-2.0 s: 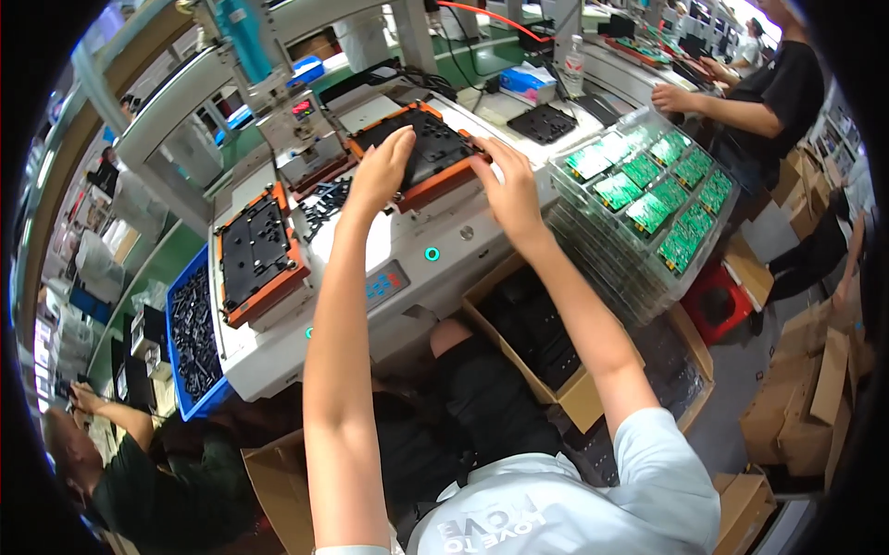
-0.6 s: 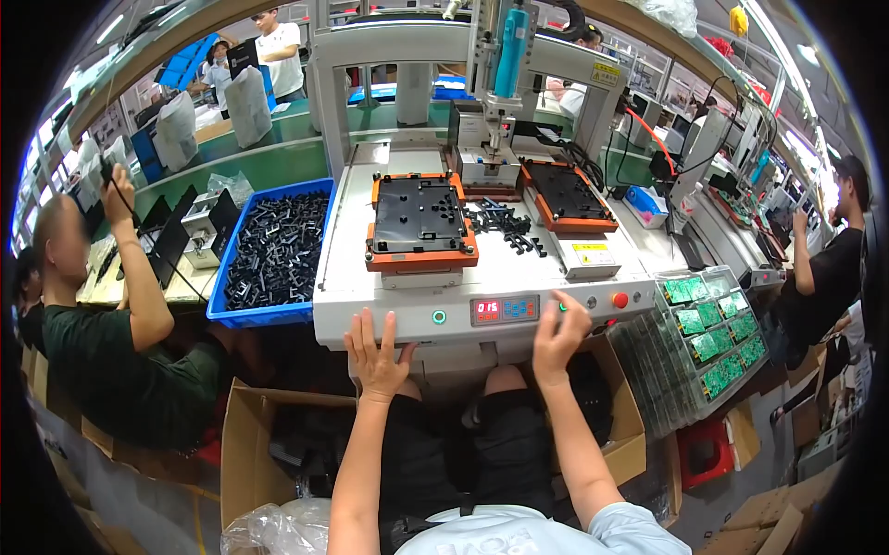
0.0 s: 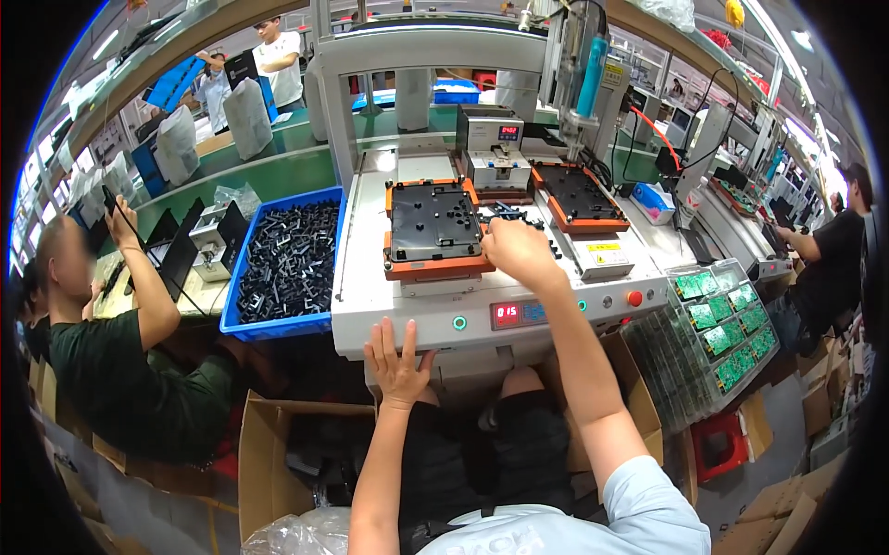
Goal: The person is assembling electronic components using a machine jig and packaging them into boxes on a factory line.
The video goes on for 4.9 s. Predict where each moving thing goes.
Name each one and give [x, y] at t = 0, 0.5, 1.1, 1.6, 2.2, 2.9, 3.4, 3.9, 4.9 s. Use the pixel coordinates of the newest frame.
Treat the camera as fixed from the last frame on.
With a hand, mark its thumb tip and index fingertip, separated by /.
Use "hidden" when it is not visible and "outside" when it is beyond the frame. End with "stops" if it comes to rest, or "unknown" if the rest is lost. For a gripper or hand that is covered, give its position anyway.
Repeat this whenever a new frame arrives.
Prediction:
black plastic housing panel: [433, 221] [433, 221] [445, 196] [673, 204] [662, 246] stops
black ribbed housing panel: hidden hidden hidden hidden hidden [350, 479] [333, 472] [385, 435] [482, 452]
right hand: [489, 226]/[500, 237] [470, 172]/[481, 178] [457, 188]/[470, 181] [689, 216]/[684, 223] [677, 228]/[677, 228] [559, 441]/[554, 435] [529, 446]/[524, 441] [484, 436]/[467, 432] [535, 277]/[540, 266]

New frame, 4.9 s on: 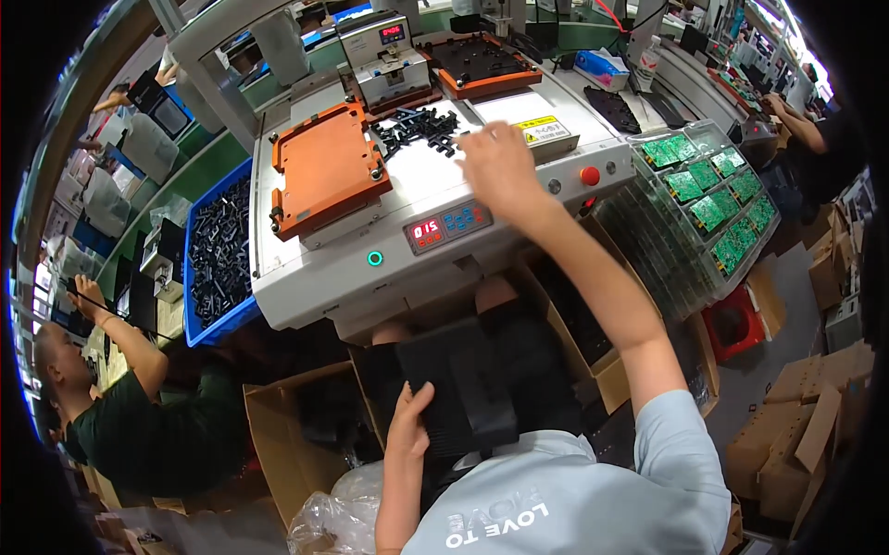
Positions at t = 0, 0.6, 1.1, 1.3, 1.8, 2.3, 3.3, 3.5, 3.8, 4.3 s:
black ribbed housing panel: [456, 387] [426, 357] [433, 345] [442, 358] [445, 373] [458, 373] [464, 371] stops
small black button strip: hidden hidden [465, 316] [475, 332] [468, 353] [485, 355] [493, 354] [501, 357] hidden hidden
black cover plate with button icons: hidden hidden hidden hidden [596, 325] [594, 338] [584, 324] [545, 343] [515, 349] [510, 358]
left hand: [433, 389]/[435, 367] [411, 374]/[401, 353] [452, 381]/[432, 358] [435, 381]/[425, 356] [415, 375]/[426, 366] [429, 372]/[439, 364] [439, 369]/[447, 361] [446, 372]/[453, 361] stops
right hand: [454, 179]/[458, 166] [476, 227]/[465, 216] [479, 321]/[476, 296] [481, 334]/[472, 316] [600, 300]/[600, 294] [597, 343]/[597, 330] [595, 302]/[592, 304] [557, 315]/[550, 317] [528, 320]/[520, 327] [518, 329]/[512, 336]

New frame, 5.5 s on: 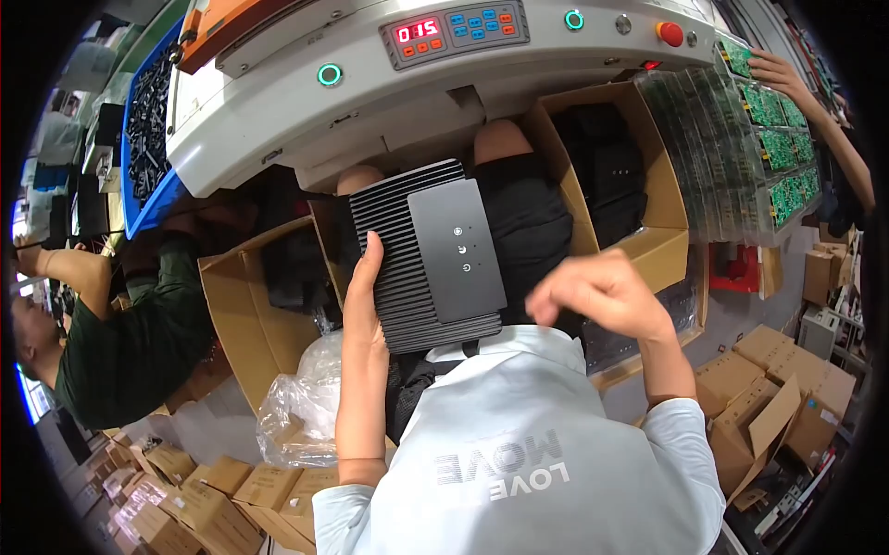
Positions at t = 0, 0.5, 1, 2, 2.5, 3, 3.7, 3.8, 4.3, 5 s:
black ribbed housing panel: hidden [425, 262] [392, 253] outside outside outside outside outside outside outside
right hand: [551, 298]/[531, 299] [513, 410]/[476, 362] [502, 258]/[485, 231] outside outside outside outside outside [522, 77]/[584, 36] [545, 72]/[585, 39]

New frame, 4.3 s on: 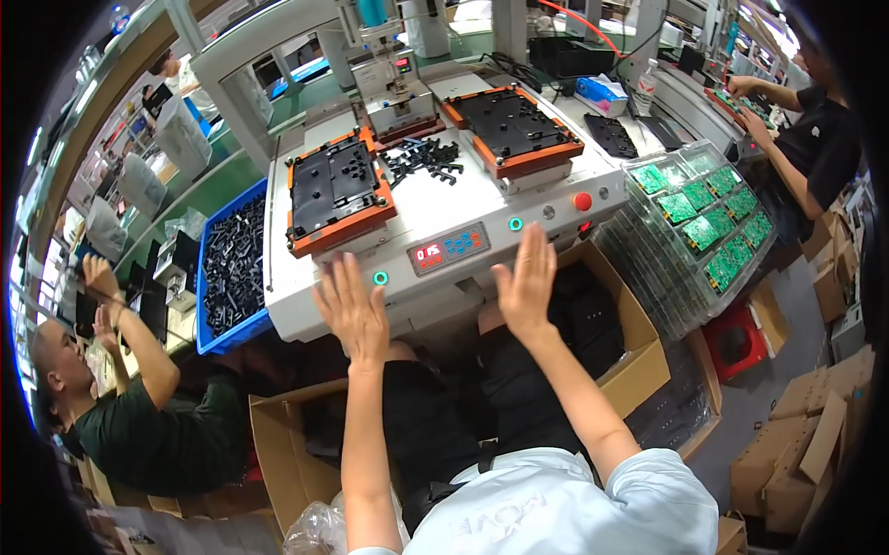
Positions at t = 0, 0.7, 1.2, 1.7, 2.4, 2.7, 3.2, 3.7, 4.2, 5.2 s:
black plastic housing panel: [510, 122] [510, 122] [510, 122] [510, 122] [510, 122] [511, 125] [508, 106] [610, 112] [605, 139] hidden
left hand: [380, 283]/[353, 256] [394, 297]/[379, 277] [384, 305]/[363, 288] [384, 308]/[362, 291] unknown
right hand: [495, 267]/[528, 228] [510, 259]/[531, 227] [566, 132]/[576, 133] [563, 113]/[567, 123] [527, 107]/[551, 119] [524, 117]/[545, 125] [525, 95]/[538, 110] [623, 104]/[620, 113] [626, 123]/[631, 133] [509, 366]/[505, 351]

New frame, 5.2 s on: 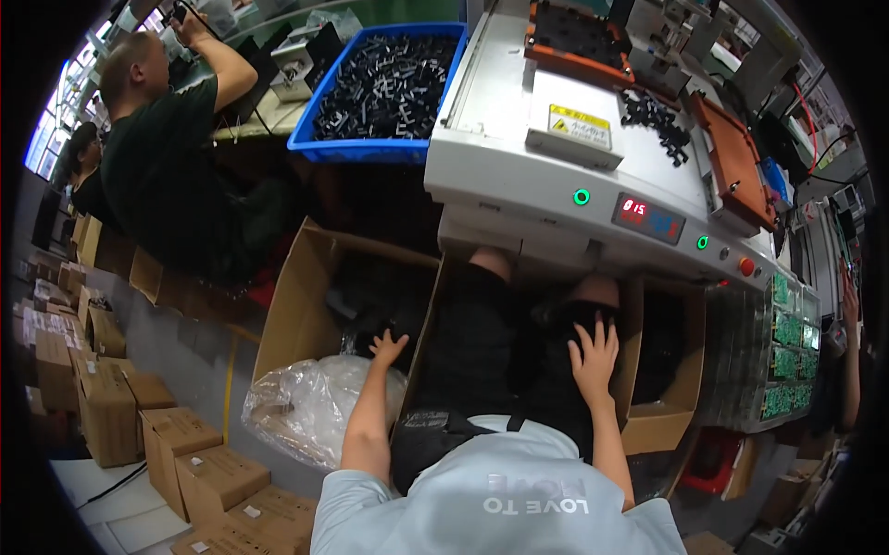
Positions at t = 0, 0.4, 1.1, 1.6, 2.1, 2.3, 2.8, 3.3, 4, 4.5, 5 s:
black ribbed housing panel: [378, 333] [394, 340] [371, 330] [374, 307] [385, 247] [397, 188] [563, 222] [558, 257] [556, 343] [558, 345] [554, 328]
small black button strip: hidden hidden hidden hidden [645, 153] [657, 163] [625, 236] [615, 280] [578, 357] [581, 359] hidden
black cover plate with button icons: hidden hidden hidden hidden hidden hidden hidden hidden [639, 375] [637, 390] [600, 327]
left hand: [410, 335]/[388, 326] [410, 345]/[401, 344] [391, 327]/[381, 321] [364, 320]/[357, 316] [319, 316]/[308, 282] [397, 283]/[363, 206] [551, 306]/[522, 260] [533, 331]/[514, 283] [530, 345]/[535, 337] [531, 348]/[536, 342] [536, 357]/[532, 336]
right hand: [576, 344]/[582, 328] [575, 343]/[577, 329] [580, 333]/[582, 322] [632, 148]/[643, 144] [637, 164]/[650, 160] [650, 166]/[658, 162] [641, 253]/[649, 240] [624, 285]/[628, 259] [653, 370]/[660, 363] [637, 396]/[643, 389] [575, 345]/[612, 315]

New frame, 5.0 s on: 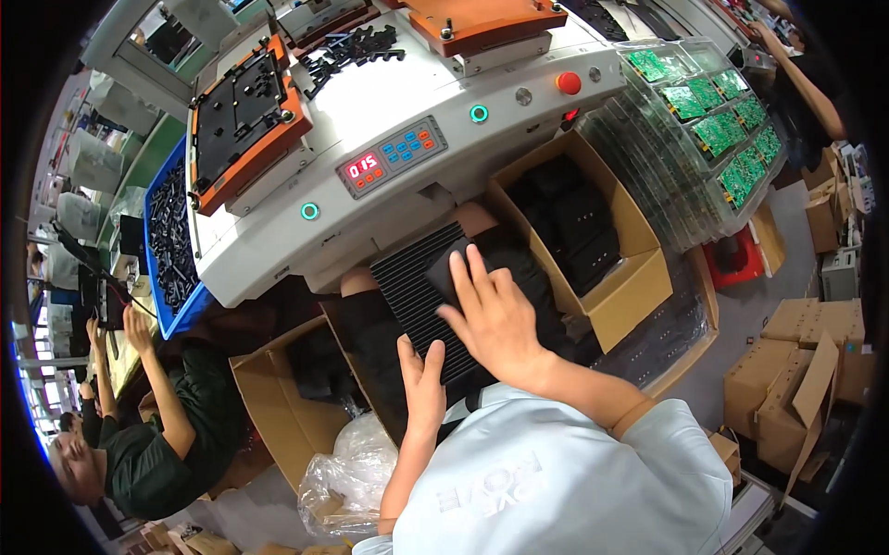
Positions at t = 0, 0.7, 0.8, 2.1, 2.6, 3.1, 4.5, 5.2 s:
black ribbed housing panel: [433, 302] [447, 310] [447, 311] [449, 316] [458, 331] [454, 329] [454, 330] [432, 338]
black cover plate with button icons: [456, 280] [471, 312] [471, 312] [471, 303] [482, 324] [475, 321] hidden hidden
left hand: [433, 342]/[422, 323] [435, 344]/[431, 328] [435, 344]/[432, 329] [434, 346]/[437, 337] [469, 357]/[439, 346] [457, 354]/[437, 343] [384, 348]/[433, 370] [424, 350]/[424, 328]
right hand: [455, 308]/[459, 258] [478, 303]/[487, 281] [478, 304]/[487, 283] [478, 298]/[490, 272] [470, 326]/[483, 298] [485, 262]/[472, 286] [495, 322]/[508, 324] [474, 308]/[477, 322]

